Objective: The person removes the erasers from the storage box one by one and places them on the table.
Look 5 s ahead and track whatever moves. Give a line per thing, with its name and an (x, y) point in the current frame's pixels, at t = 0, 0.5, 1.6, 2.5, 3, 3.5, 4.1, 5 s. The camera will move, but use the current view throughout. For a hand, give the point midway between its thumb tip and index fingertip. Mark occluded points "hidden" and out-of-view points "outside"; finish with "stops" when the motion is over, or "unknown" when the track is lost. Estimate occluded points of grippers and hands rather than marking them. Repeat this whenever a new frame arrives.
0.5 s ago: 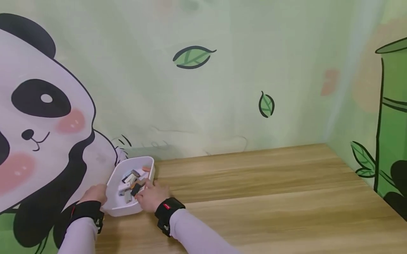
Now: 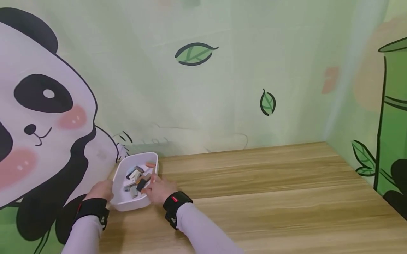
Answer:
white plastic storage box: (135, 181) (147, 178) (194, 181) (224, 187) (229, 185) stops
right hand: (146, 185) (161, 182) (205, 188) (237, 194) (243, 191) (243, 190) (242, 190) (213, 179)

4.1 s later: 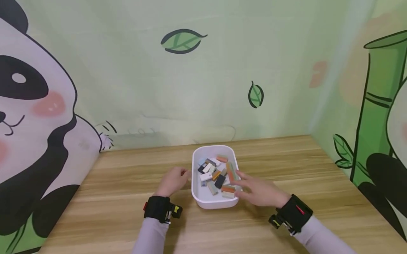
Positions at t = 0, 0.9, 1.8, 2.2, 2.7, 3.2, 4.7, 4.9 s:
right hand: (228, 182) (200, 171) (201, 174) (200, 173) (237, 152) (274, 163) (275, 155) (259, 146)

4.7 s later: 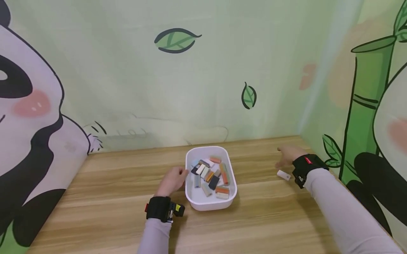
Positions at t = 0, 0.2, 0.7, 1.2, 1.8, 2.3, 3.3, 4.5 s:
gray eraser: (206, 189) (206, 189) (206, 189) hidden hidden hidden (261, 171) (275, 195)
right hand: (268, 156) (252, 147) (203, 170) (201, 181) (201, 184) (201, 183) (253, 172) (268, 190)

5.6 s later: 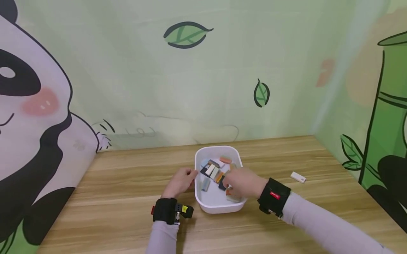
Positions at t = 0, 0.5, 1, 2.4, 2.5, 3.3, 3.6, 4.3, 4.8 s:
orange eraser: (230, 193) (228, 192) (227, 192) (257, 163) (259, 164) (265, 180) stops
right hand: (224, 186) (223, 188) (223, 189) (250, 162) (251, 162) (258, 174) (257, 175) (247, 160) (229, 177)

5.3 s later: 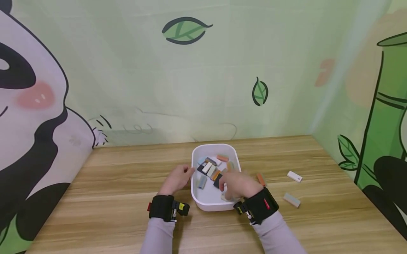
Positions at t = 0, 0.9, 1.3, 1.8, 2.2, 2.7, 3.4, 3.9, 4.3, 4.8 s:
cream eraser: (225, 198) (227, 198) (227, 192) (245, 173) (290, 175) (307, 188) (307, 190) stops
right hand: (221, 189) (222, 190) (223, 186) (241, 170) (279, 173) (297, 182) (296, 178) (271, 161) (240, 160) (225, 171)

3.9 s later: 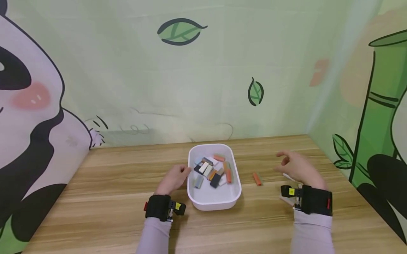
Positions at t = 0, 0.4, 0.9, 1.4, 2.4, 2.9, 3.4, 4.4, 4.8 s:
orange and green eraser bunch: (229, 174) (229, 174) (229, 174) (227, 171) (224, 165) (254, 166) (258, 169) (265, 175) (266, 175)
right hand: (266, 160) (236, 159) (221, 170) (220, 174) (223, 172) (248, 163) unknown

